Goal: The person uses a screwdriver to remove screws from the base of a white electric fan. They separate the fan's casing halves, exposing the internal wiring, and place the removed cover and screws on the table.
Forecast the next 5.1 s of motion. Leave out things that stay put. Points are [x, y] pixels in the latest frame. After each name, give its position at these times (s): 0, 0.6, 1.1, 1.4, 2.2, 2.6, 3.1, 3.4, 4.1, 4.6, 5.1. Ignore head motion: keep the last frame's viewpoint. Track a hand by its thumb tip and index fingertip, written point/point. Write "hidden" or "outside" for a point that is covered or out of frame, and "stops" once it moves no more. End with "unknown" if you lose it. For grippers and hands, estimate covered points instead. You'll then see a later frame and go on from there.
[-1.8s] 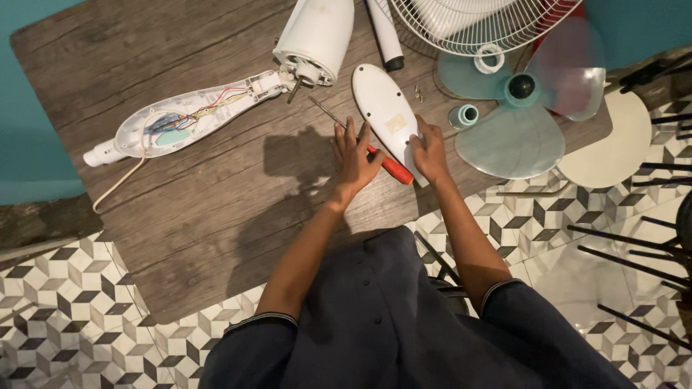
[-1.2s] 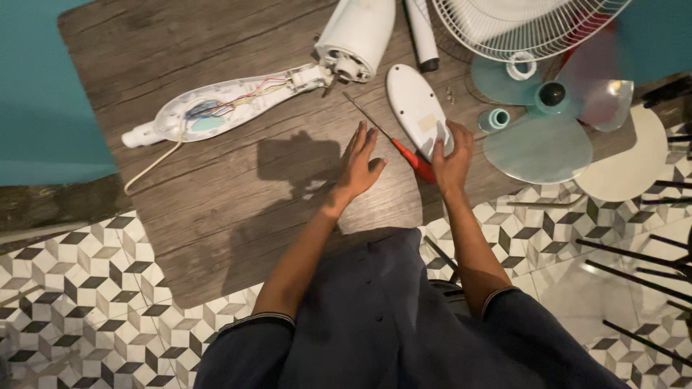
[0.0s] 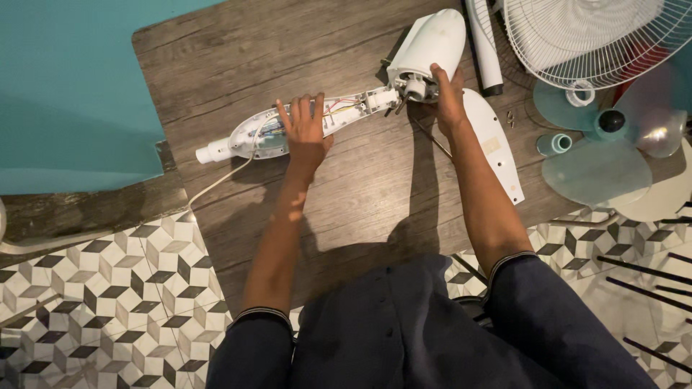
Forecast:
white oval fan cover plate: [489, 140] [489, 140] [489, 140] [489, 140] [489, 140] [489, 140] [476, 147] [475, 120] [457, 45] [448, 22] [451, 32]
white fan motor head: [428, 54] [387, 72] [374, 91] [375, 99] [376, 107] stops
white fan neck casing with wires: [292, 126] [257, 151] [243, 165] [235, 175] stops
left hand: [331, 137]/[321, 94] [297, 159]/[279, 118] [294, 170]/[263, 131] [325, 174]/[292, 135] [419, 212]/[413, 177] [471, 204]/[461, 171] [484, 187]/[452, 156] [485, 173]/[458, 136] [449, 83]/[430, 44] [440, 71]/[434, 44] [438, 104]/[423, 75]
right hand: [435, 66]/[447, 60] [394, 86]/[406, 77] [381, 109]/[395, 97] [385, 126]/[396, 111] [452, 190]/[458, 176] [487, 203]/[510, 182] [494, 187]/[505, 166] [503, 158]/[500, 143] [457, 123]/[466, 82] [454, 98]/[463, 75] [461, 111]/[462, 92]

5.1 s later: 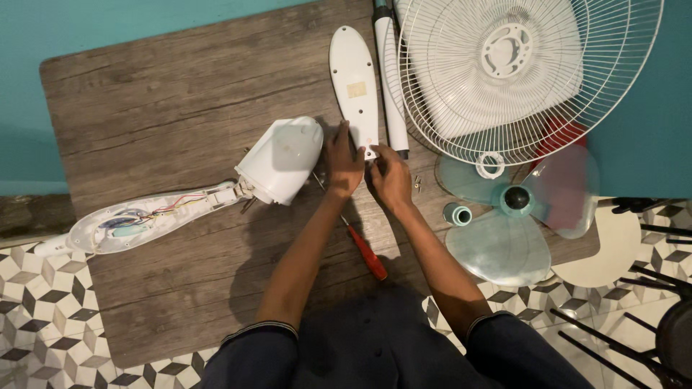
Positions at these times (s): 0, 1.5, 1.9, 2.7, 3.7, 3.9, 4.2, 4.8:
white oval fan cover plate: [355, 91] [346, 121] stops
red-handled screwdriver: [354, 232] [354, 232] [354, 232] [354, 232] [354, 232] [339, 233] [342, 232] [365, 203]
left hand: [362, 151]/[344, 123] [356, 225]/[349, 206] [334, 256]/[323, 231] [286, 260]/[287, 240] [259, 184]/[247, 153] stops
right hand: [373, 165]/[374, 146] [362, 236]/[363, 216] [349, 260]/[355, 233] [331, 244]/[345, 222] [299, 205]/[318, 186] [315, 228]/[322, 209] [328, 234]/[325, 214] [367, 212]/[362, 200]

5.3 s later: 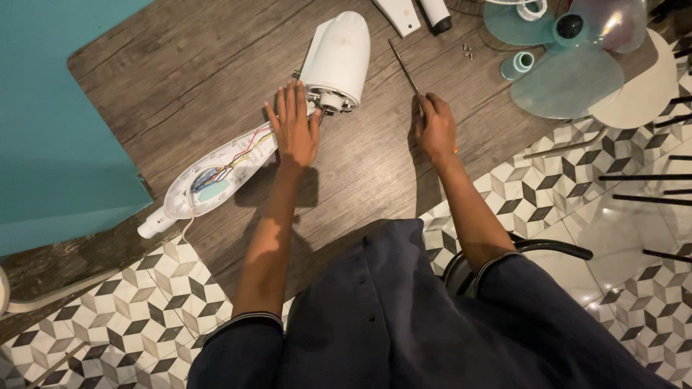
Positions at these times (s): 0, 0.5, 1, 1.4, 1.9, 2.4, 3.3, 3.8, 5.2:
white fan motor head: [336, 62] [336, 62] [336, 62] [333, 63] [336, 66] [351, 100] [356, 89] [350, 90] [359, 105]
white fan neck casing with wires: [224, 172] [224, 172] [224, 172] [224, 172] [222, 175] [199, 171] [200, 185] [212, 189] [212, 189]
left hand: [318, 111]/[297, 82] [326, 138]/[299, 104] [317, 114]/[293, 88] [330, 131]/[294, 76] [306, 140]/[299, 96] [282, 126]/[269, 91] [280, 131]/[268, 105] [320, 146]/[269, 91] [368, 146]/[320, 82]
right hand: [419, 117]/[420, 95] [407, 159]/[409, 136] [357, 126]/[370, 95] [338, 98]/[359, 50] [357, 92]/[361, 47] [373, 95]/[372, 70] [383, 70]/[375, 84] [374, 69]/[378, 91] [366, 145]/[375, 82]

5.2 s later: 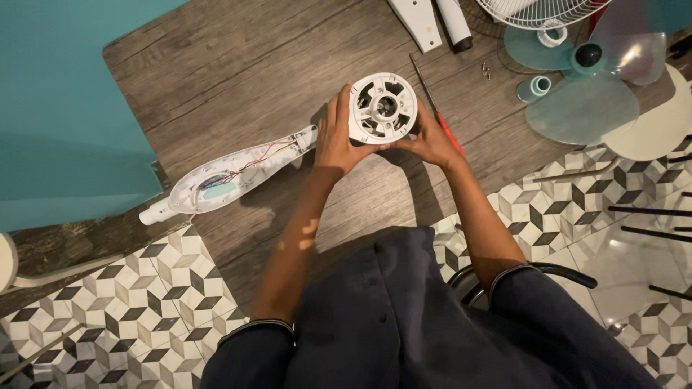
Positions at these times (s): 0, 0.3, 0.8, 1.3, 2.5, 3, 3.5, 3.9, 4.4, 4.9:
red-handled screwdriver: [439, 116] [439, 116] [434, 120] [482, 97] [439, 72] [433, 73] [407, 64] [405, 65] [413, 65] [415, 68]
right hand: [385, 149]/[399, 88] [398, 150]/[409, 100] [441, 152]/[449, 131] [495, 90]/[537, 74] [457, 57]/[540, 3] [451, 55]/outside [408, 64]/[481, 4] [409, 45]/outside [417, 45]/outside [420, 43]/outside

